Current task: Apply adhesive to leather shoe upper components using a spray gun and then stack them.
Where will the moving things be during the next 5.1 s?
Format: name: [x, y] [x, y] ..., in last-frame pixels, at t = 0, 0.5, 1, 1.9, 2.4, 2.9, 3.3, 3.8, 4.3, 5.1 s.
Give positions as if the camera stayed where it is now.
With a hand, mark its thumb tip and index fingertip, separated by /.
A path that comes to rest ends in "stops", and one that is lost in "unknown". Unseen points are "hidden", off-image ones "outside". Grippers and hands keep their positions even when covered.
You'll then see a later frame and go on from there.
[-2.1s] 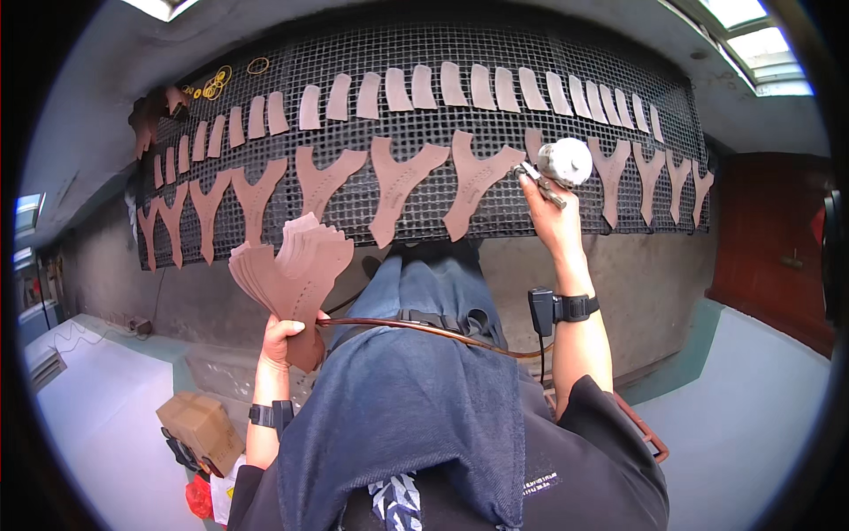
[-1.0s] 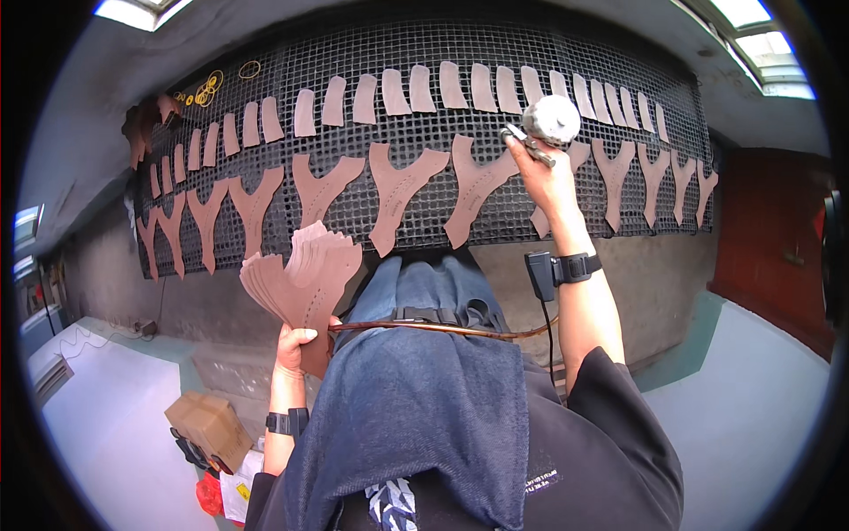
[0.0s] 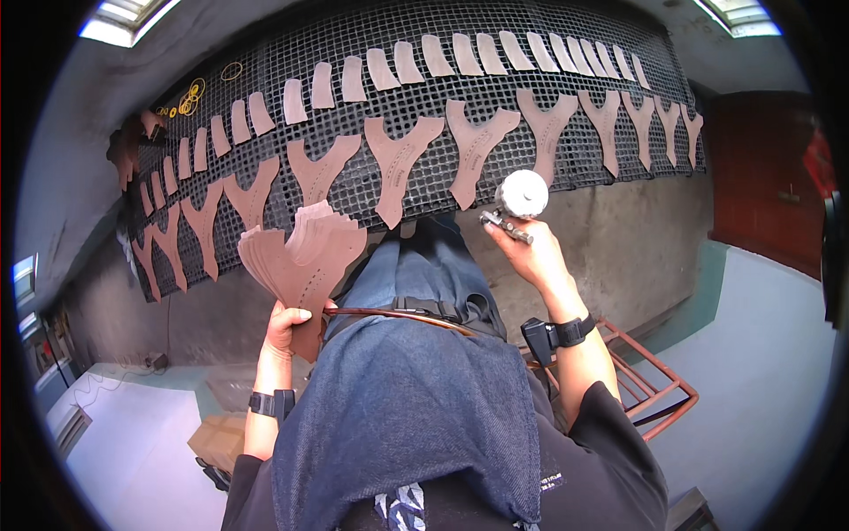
metal spray gun with white cup: [515, 206] [564, 128] [556, 108] [453, 127] [437, 91] [428, 196] [434, 220] [480, 132] [490, 99] [344, 147]
fanned stack of Y-shaped leather pieces: [304, 268] [320, 254] [304, 257] [245, 282] [248, 289] [245, 285] [246, 278] [257, 271] [260, 277] [201, 300]
left hand: [304, 317]/[320, 287] [323, 302]/[339, 277] [310, 304]/[324, 275] [250, 324]/[267, 300] [254, 330]/[269, 305] [244, 328]/[262, 305] [245, 323]/[262, 297] [257, 314]/[276, 294] [265, 322]/[280, 295] [204, 337]/[221, 320]
right hand: [488, 234]/[495, 229] [537, 145]/[541, 146] [528, 121]/[533, 116] [422, 150]/[435, 146] [406, 117]/[417, 112] [402, 229]/[410, 217] [408, 252]/[422, 250] [448, 155]/[461, 155] [453, 118]/[464, 116] [310, 170]/[328, 162]

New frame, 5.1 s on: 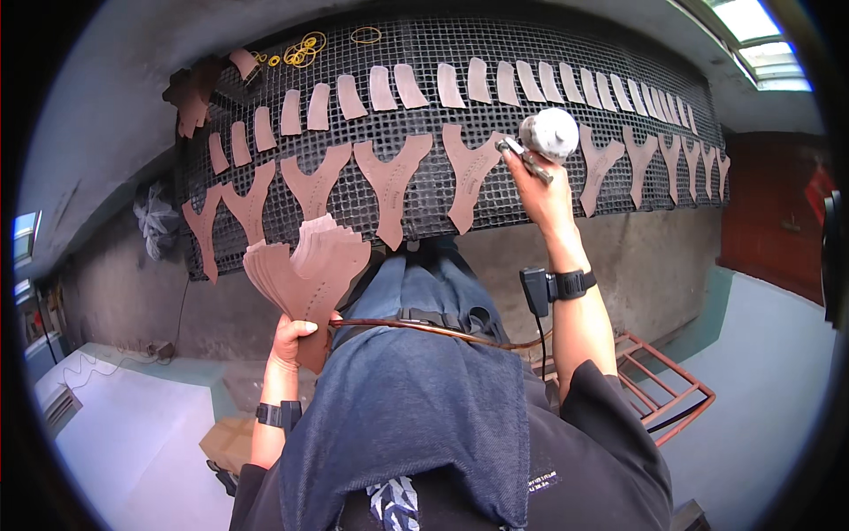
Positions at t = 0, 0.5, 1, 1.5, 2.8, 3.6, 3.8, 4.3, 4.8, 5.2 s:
metal spray gun with white cup: [541, 145] [547, 132] [509, 125] [495, 232] [558, 131] [429, 149] [455, 140] [415, 123] [424, 235] [443, 241]
fanned stack of Y-shaped leather pieces: [308, 280] [310, 273] [309, 283] [304, 278] [311, 262] [238, 284] [244, 281] [245, 291] [250, 291] [253, 288]
left hand: [310, 326]/[330, 307] [314, 318]/[331, 295] [315, 330]/[329, 302] [303, 328]/[320, 302] [313, 312]/[327, 282] [239, 326]/[257, 301] [244, 323]/[262, 298] [248, 332]/[263, 303] [247, 335]/[267, 313] [249, 333]/[270, 314]
right hand: [506, 156]/[512, 153] [519, 148]/[523, 146] [482, 150]/[485, 146] [471, 261]/[479, 259] [527, 140]/[531, 138] [395, 176]/[411, 174] [421, 163]/[435, 163] [383, 150]/[396, 147] [399, 268]/[415, 263] [413, 269]/[429, 268]

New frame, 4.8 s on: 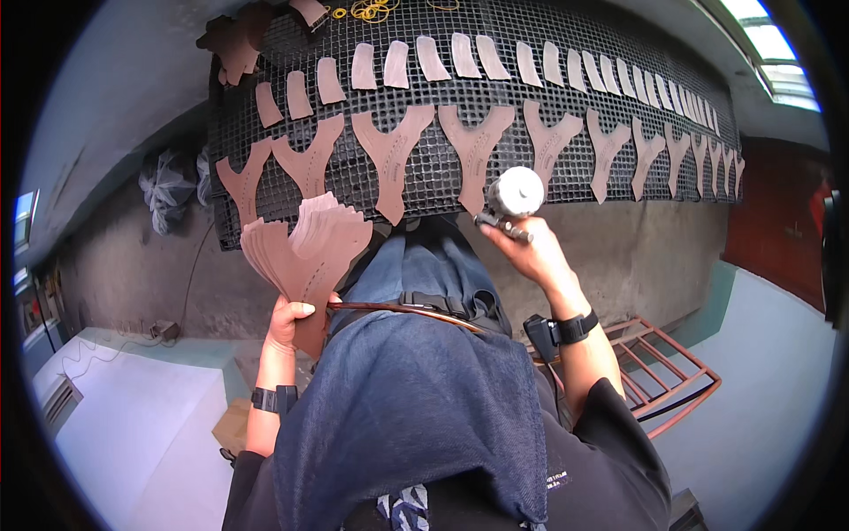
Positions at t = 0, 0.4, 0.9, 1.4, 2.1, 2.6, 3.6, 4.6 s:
metal spray gun with white cup: [511, 203] [530, 210] [560, 122] [548, 102] [434, 107] [455, 77] [425, 232] [486, 81]
fanned stack of Y-shaped leather pieces: [308, 259] [312, 256] [327, 257] [310, 266] [254, 294] [259, 288] [254, 280] [264, 279]
left hand: [305, 310]/[325, 284] [309, 307]/[330, 285] [330, 305]/[345, 279] [315, 313]/[329, 283] [260, 338]/[276, 311] [267, 334]/[284, 307] [252, 326]/[273, 299] [269, 325]/[283, 295]
right hand: [486, 234]/[497, 231] [501, 236]/[510, 237] [531, 135]/[536, 138] [513, 117]/[518, 116] [400, 136]/[415, 130] [421, 101]/[435, 102] [400, 265]/[416, 261] [451, 101]/[461, 102]

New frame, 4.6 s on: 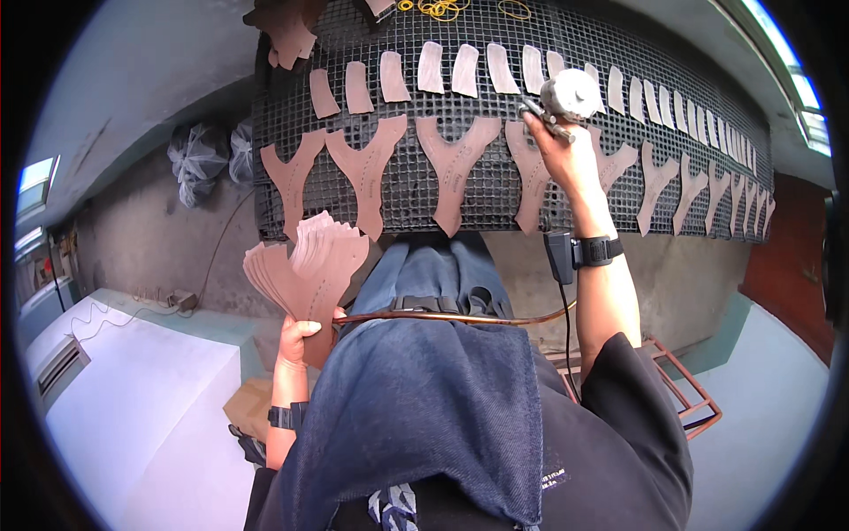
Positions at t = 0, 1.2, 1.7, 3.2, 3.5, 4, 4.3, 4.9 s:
metal spray gun with white cup: [561, 105] [409, 130] [431, 100] [430, 186] [459, 119] [419, 119] [389, 183] [306, 134]
fanned stack of Y-shaped leather pieces: [309, 276] [244, 283] [249, 281] [250, 282] [254, 281] [243, 277] [211, 281] [203, 275]
left hand: [312, 324]/[327, 293] [245, 326]/[263, 302] [252, 326]/[270, 304] [250, 324]/[268, 300] [254, 325]/[272, 301] [242, 321]/[260, 296] [211, 320]/[228, 298] [203, 314]/[219, 295]
right hand: [525, 120]/[531, 121] [372, 161]/[389, 155] [394, 125]/[410, 124] [394, 216]/[415, 213] [420, 144]/[436, 143] [379, 145]/[393, 137] [357, 208]/[374, 200] [280, 167]/[302, 161]

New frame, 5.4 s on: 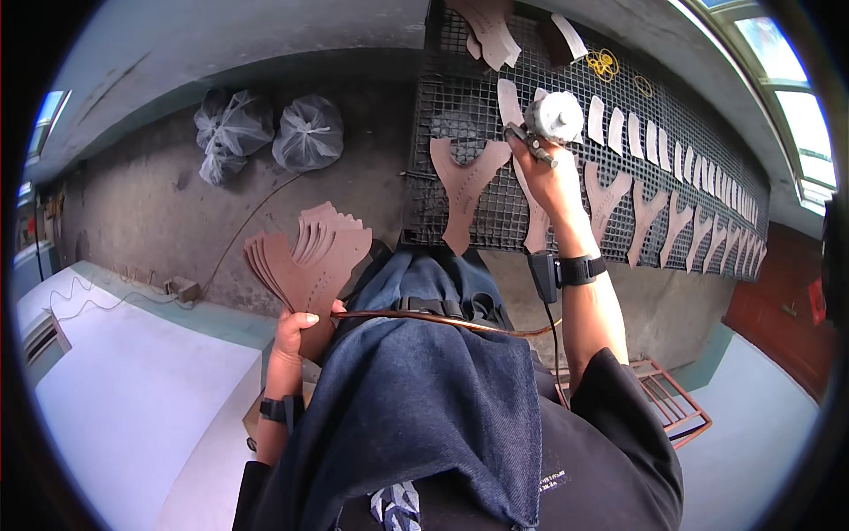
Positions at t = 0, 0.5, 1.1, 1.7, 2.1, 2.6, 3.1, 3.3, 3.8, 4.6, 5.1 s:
metal spray gun with white cup: [547, 127] [495, 160] [495, 277] [551, 177] [584, 139] [612, 188] [626, 192] [634, 258] [641, 361] [662, 395] [690, 399]
fanned stack of Y-shaped leather pieces: [309, 268] [302, 278] [306, 273] [315, 273] [334, 281] [363, 277] [387, 247] [415, 242] [552, 257] [680, 318] [712, 316]
left hand: [308, 320]/[331, 296] [301, 329]/[324, 306] [296, 322]/[320, 303] [312, 325]/[334, 301] [335, 332]/[356, 310] [362, 327]/[383, 301] [387, 304]/[407, 274] [400, 293]/[427, 272] [525, 294]/[540, 277] [672, 326]/[668, 321] [711, 314]/[705, 315]
right hand: [511, 140]/[519, 144] [470, 188]/[482, 189] [468, 293]/[481, 294] [516, 192]/[527, 195] [544, 150]/[548, 153] [579, 195]/[582, 194] [592, 201]/[597, 192] [601, 260]/[603, 252] [617, 352]/[615, 347] [647, 383]/[642, 382] [678, 388]/[673, 388]

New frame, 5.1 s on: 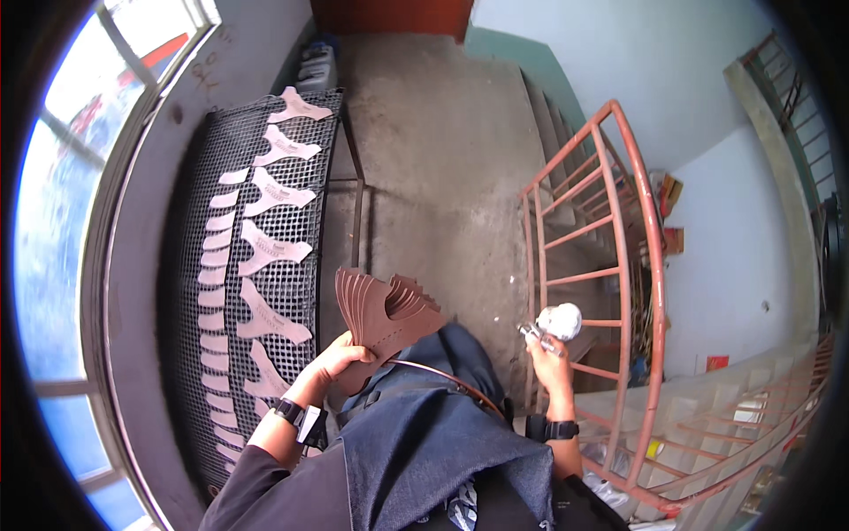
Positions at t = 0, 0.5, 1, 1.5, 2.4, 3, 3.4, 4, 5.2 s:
metal spray gun with white cup: [552, 327] [523, 143] [405, 33] [267, 76] [247, 112] [242, 107] stops
fanned stack of Y-shaped leather pieces: [383, 317] [378, 212] [306, 212] [385, 275] [459, 250] [487, 282] [474, 312] [486, 329] hidden
small curved leather strip: [233, 177] [233, 177] [233, 177] [233, 177] [233, 177] [233, 177] [227, 184] [222, 205] [222, 444]
left hand: [370, 361]/[383, 344] [387, 246]/[387, 236] [334, 219]/[328, 217] [412, 247]/[410, 250] [472, 220]/[469, 222] [498, 263]/[498, 260] [488, 276]/[482, 275] [504, 293]/[502, 296] [539, 451]/[533, 446]
right hand: [530, 338]/[531, 342] [513, 173]/[513, 178] [405, 53]/[406, 62] [265, 99]/[269, 102] [254, 121]/[252, 121] [250, 153]/[251, 153] [240, 190]/[235, 177] [236, 208]/[240, 196] [222, 430]/[219, 420]

